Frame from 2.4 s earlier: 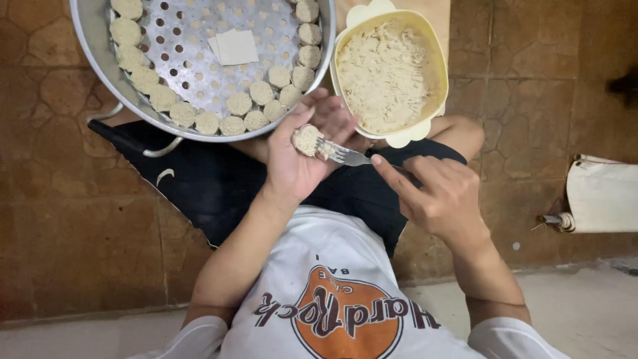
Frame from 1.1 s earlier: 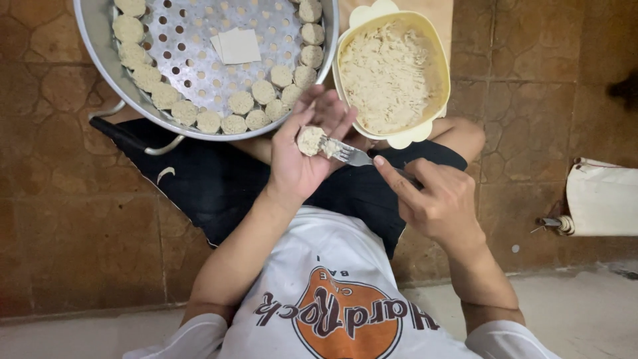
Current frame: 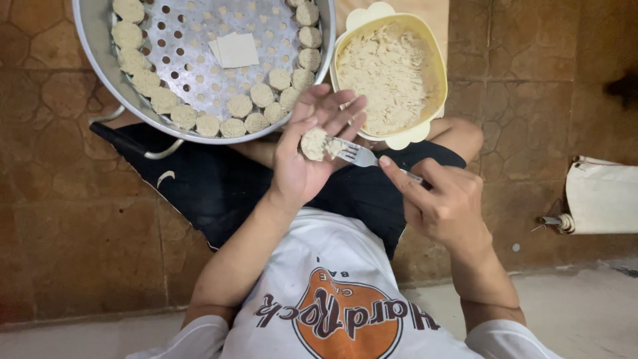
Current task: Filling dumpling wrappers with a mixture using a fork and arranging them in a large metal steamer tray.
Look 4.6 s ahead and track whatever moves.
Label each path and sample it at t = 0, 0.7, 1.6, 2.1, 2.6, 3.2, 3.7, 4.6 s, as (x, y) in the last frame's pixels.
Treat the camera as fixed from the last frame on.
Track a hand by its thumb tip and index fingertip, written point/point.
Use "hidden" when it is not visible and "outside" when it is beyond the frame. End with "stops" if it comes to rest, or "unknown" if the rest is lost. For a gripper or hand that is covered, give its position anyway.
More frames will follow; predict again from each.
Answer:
metal fork: (375, 162) (361, 164) (367, 157) (365, 160) (365, 165) (378, 164) (371, 158) (370, 159)
left hand: (315, 116)/(323, 86) (310, 115)/(313, 97) (312, 116)/(317, 100) (314, 118)/(319, 104) (313, 119)/(316, 105) (306, 120)/(306, 108) (309, 110)/(323, 82) (300, 111)/(307, 93)
right hand: (418, 177)/(381, 157) (401, 175)/(368, 158) (405, 172)/(371, 156) (400, 175)/(367, 156) (405, 178)/(370, 164) (415, 186)/(382, 160) (409, 176)/(376, 154) (409, 173)/(374, 155)

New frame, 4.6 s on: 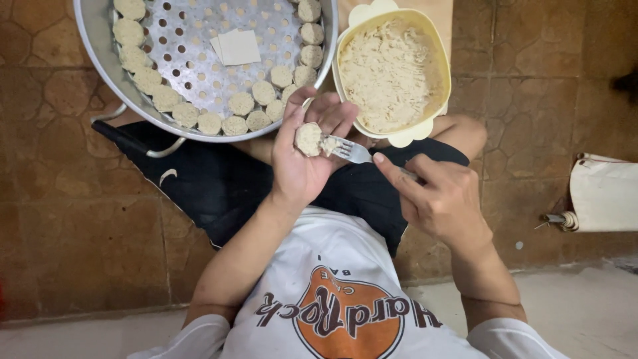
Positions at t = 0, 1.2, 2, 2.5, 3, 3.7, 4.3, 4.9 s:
metal fork: (371, 159) (362, 162) (443, 106) (456, 55) (430, 31) (406, 48) (404, 58) (434, 73)
small round filled dumpling: (308, 140) (311, 149) (324, 142) (342, 131) (335, 134) stops
left hand: (301, 111)/(307, 92) (310, 124)/(311, 106) (322, 114)/(335, 96) (338, 103)/(359, 96) (328, 108)/(352, 103) (331, 105)/(357, 99) (329, 107)/(354, 101) (332, 101)/(357, 90)
right hand: (410, 172)/(375, 154) (405, 178)/(367, 159) (479, 131)/(461, 130) (463, 47)/(472, 53) (444, 25)/(449, 39) (412, 41)/(422, 51) (410, 60)/(419, 63) (441, 74)/(440, 76)

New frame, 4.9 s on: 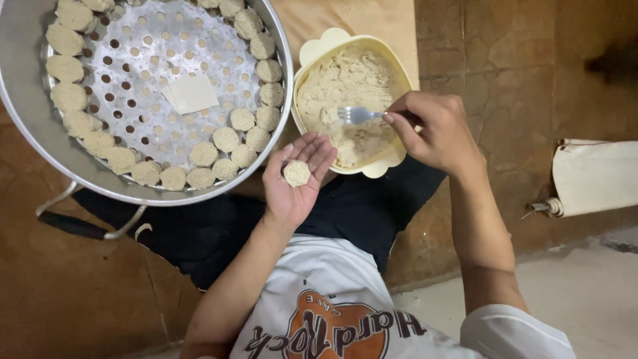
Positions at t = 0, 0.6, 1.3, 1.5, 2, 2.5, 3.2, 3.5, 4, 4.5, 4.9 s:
metal fork: (382, 116) (338, 191) (337, 192) (335, 187) (336, 191) (336, 192) (338, 204) (334, 203) (339, 200) (335, 215) (347, 219)
small round filled dumpling: (296, 174) (282, 189) (276, 182) (275, 181) (269, 186) (272, 188) (261, 190) (263, 194) (265, 188) (274, 195) (270, 192)
left hand: (288, 144)/(312, 130) (273, 161)/(294, 135) (264, 151)/(279, 131) (252, 147)/(275, 131) (251, 150)/(264, 133) (258, 166)/(265, 135) (260, 168)/(251, 143) (257, 170)/(255, 144) (238, 154)/(264, 135) (265, 166)/(269, 144) (260, 166)/(258, 146)
right hand: (388, 117)/(388, 118) (368, 193)/(351, 185) (376, 201)/(347, 182) (375, 198)/(347, 180) (371, 195)/(349, 190) (369, 200)/(342, 186) (370, 204)/(342, 199) (364, 202)/(336, 196) (374, 204)/(344, 194) (371, 219)/(334, 204) (389, 226)/(350, 207)

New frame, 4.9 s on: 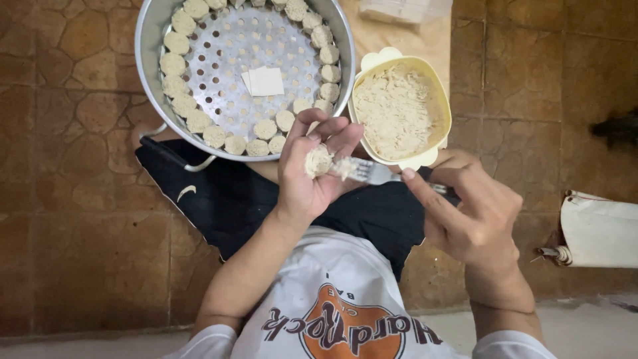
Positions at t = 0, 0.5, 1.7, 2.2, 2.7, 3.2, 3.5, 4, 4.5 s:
metal fork: (396, 177) (394, 170) (390, 175) (379, 178) (387, 171) (384, 171) (387, 173) (450, 120) (440, 85)
small round filled dumpling: (318, 162) (319, 154) (320, 160) (321, 160) (323, 163) (320, 157) (321, 158) (335, 157) (357, 147)
left hand: (314, 136)/(316, 118) (308, 124)/(333, 93) (317, 138)/(327, 97) (320, 134)/(325, 109) (321, 138)/(324, 115) (324, 131)/(333, 106) (322, 134)/(323, 114) (332, 136)/(344, 123) (353, 127)/(374, 121)
right hand: (435, 185)/(400, 166) (419, 175)/(398, 164) (417, 186)/(399, 170) (412, 186)/(381, 172) (421, 178)/(392, 164) (416, 177)/(386, 160) (417, 178)/(391, 163) (466, 126)/(458, 124) (448, 82)/(452, 85)

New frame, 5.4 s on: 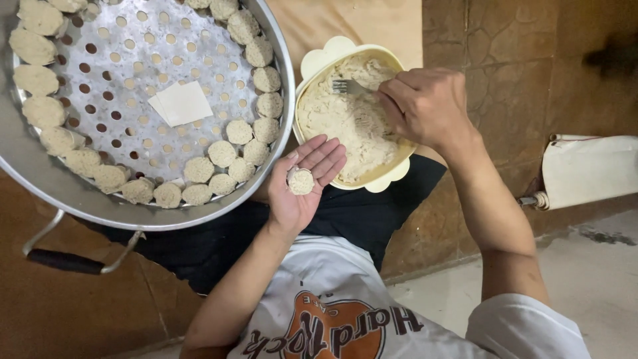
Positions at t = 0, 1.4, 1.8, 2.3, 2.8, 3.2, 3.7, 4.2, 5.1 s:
metal fork: (375, 93) (378, 208) (357, 228) (333, 237) (330, 246) (324, 244) (346, 245) (345, 244) (345, 253)
small round filled dumpling: (300, 182) (303, 200) (286, 210) (274, 223) (257, 232) (254, 236) (262, 214) (274, 223) (280, 243)
left hand: (293, 155)/(321, 135) (293, 173)/(320, 144) (277, 185)/(295, 153) (249, 206)/(272, 161) (253, 209)/(244, 167) (254, 212)/(244, 174) (238, 186)/(255, 166) (262, 197)/(268, 172) (274, 212)/(282, 194)
right hand: (382, 90)/(388, 93) (388, 205)/(386, 201) (386, 241)/(371, 220) (367, 249)/(334, 238) (366, 257)/(333, 246) (371, 258)/(329, 251) (392, 258)/(346, 248) (393, 256)/(352, 244) (380, 259)/(344, 256)

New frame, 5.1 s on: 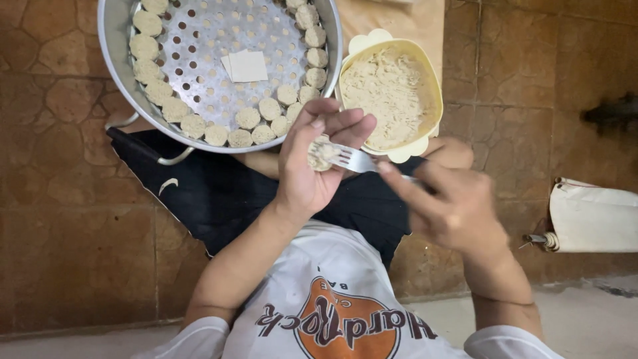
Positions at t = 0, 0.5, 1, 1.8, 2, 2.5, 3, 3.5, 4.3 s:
metal fork: (377, 168) (374, 167) (381, 171) (389, 163) (375, 167) (371, 167) (388, 163) (388, 169) (372, 168)
small round filled dumpling: (320, 155) (316, 152) (309, 149) (312, 144) (312, 148) (313, 150) (319, 145) (316, 150) (317, 152)
left hand: (320, 124)/(330, 105) (313, 126)/(322, 102) (306, 121)/(312, 98) (310, 120)/(320, 93) (310, 123)/(312, 101) (310, 126)/(314, 106) (310, 124)/(336, 91) (313, 123)/(315, 99) (314, 125)/(317, 102)
right hand: (407, 179)/(378, 164) (406, 181)/(376, 165) (417, 183)/(388, 167) (426, 174)/(397, 157) (420, 186)/(377, 161) (414, 188)/(373, 163) (426, 177)/(394, 157) (434, 186)/(391, 164) (414, 187)/(372, 162)

